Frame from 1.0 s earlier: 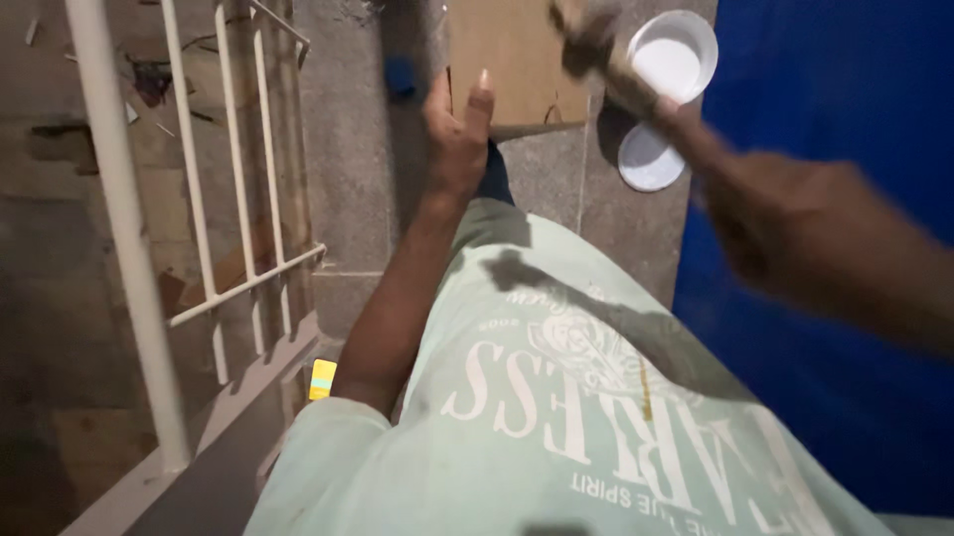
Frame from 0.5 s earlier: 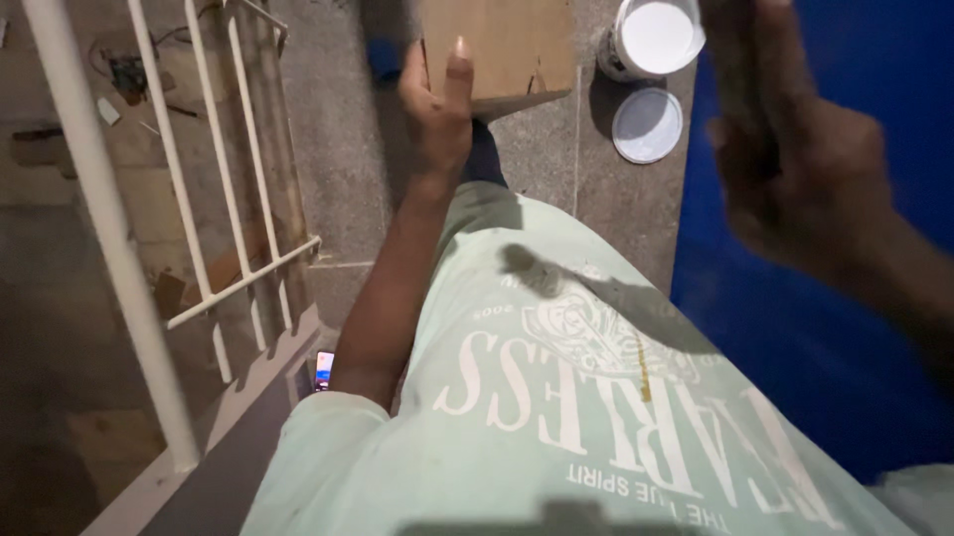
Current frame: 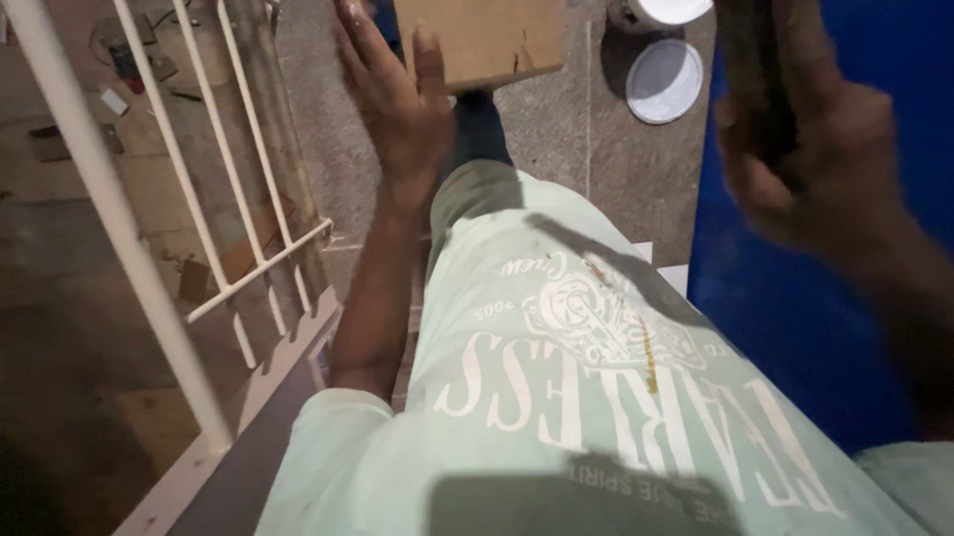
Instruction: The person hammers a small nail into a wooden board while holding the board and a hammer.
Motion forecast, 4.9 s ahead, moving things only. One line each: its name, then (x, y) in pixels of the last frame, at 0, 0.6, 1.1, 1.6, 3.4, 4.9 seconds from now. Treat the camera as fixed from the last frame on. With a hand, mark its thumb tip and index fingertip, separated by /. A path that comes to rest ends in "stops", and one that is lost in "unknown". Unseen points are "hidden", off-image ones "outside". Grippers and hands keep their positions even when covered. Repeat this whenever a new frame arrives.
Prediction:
wooden-handled hammer: (757, 60) (749, 82) (711, 76) outside (716, 24) (653, 91)
left hand: (439, 46)/outside (484, 76)/(485, 9) (480, 64)/(479, 24) (450, 29)/outside (499, 53)/(479, 24) (456, 50)/outside
right hand: (736, 112)/outside (715, 113)/(760, 17) (684, 104)/(716, 9) (689, 89)/outside (700, 51)/(713, 32) (639, 140)/(672, 53)

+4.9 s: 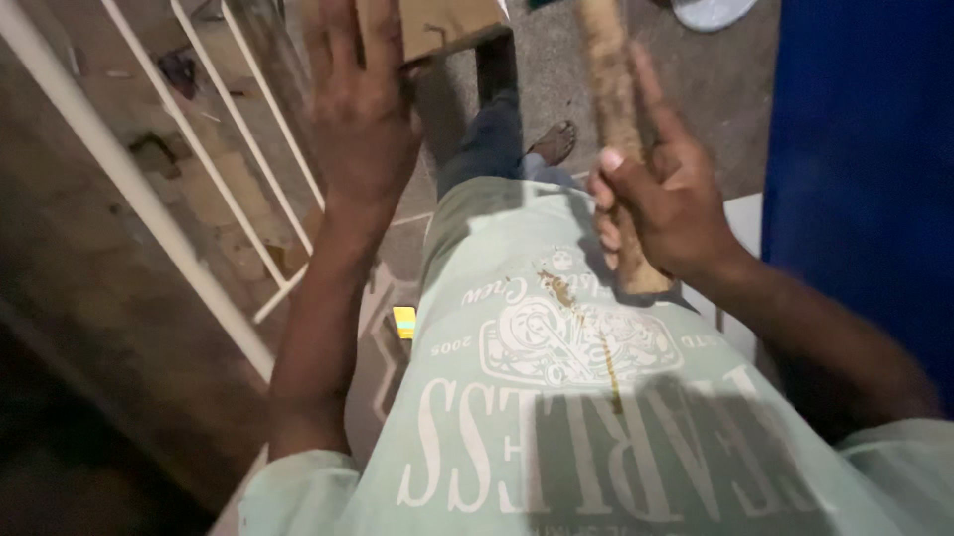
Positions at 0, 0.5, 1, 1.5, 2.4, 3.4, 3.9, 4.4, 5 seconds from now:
wooden-handled hammer: (613, 97) (520, 72) (637, 63) (558, 53) (460, 77) (481, 64) (491, 61) (614, 31) (634, 20)
left hand: (402, 72)/outside (409, 74)/(375, 31) (388, 84)/(381, 24) (405, 72)/outside (397, 66)/outside (386, 64)/outside (395, 67)/outside (387, 72)/outside (392, 71)/outside
right hand: (601, 158)/(633, 45) (615, 155)/(513, 66) (643, 142)/(517, 133) (620, 148)/(500, 38) (585, 171)/(464, 84) (602, 162)/(497, 72) (599, 169)/(489, 66) (616, 158)/(503, 71) (595, 65)/outside

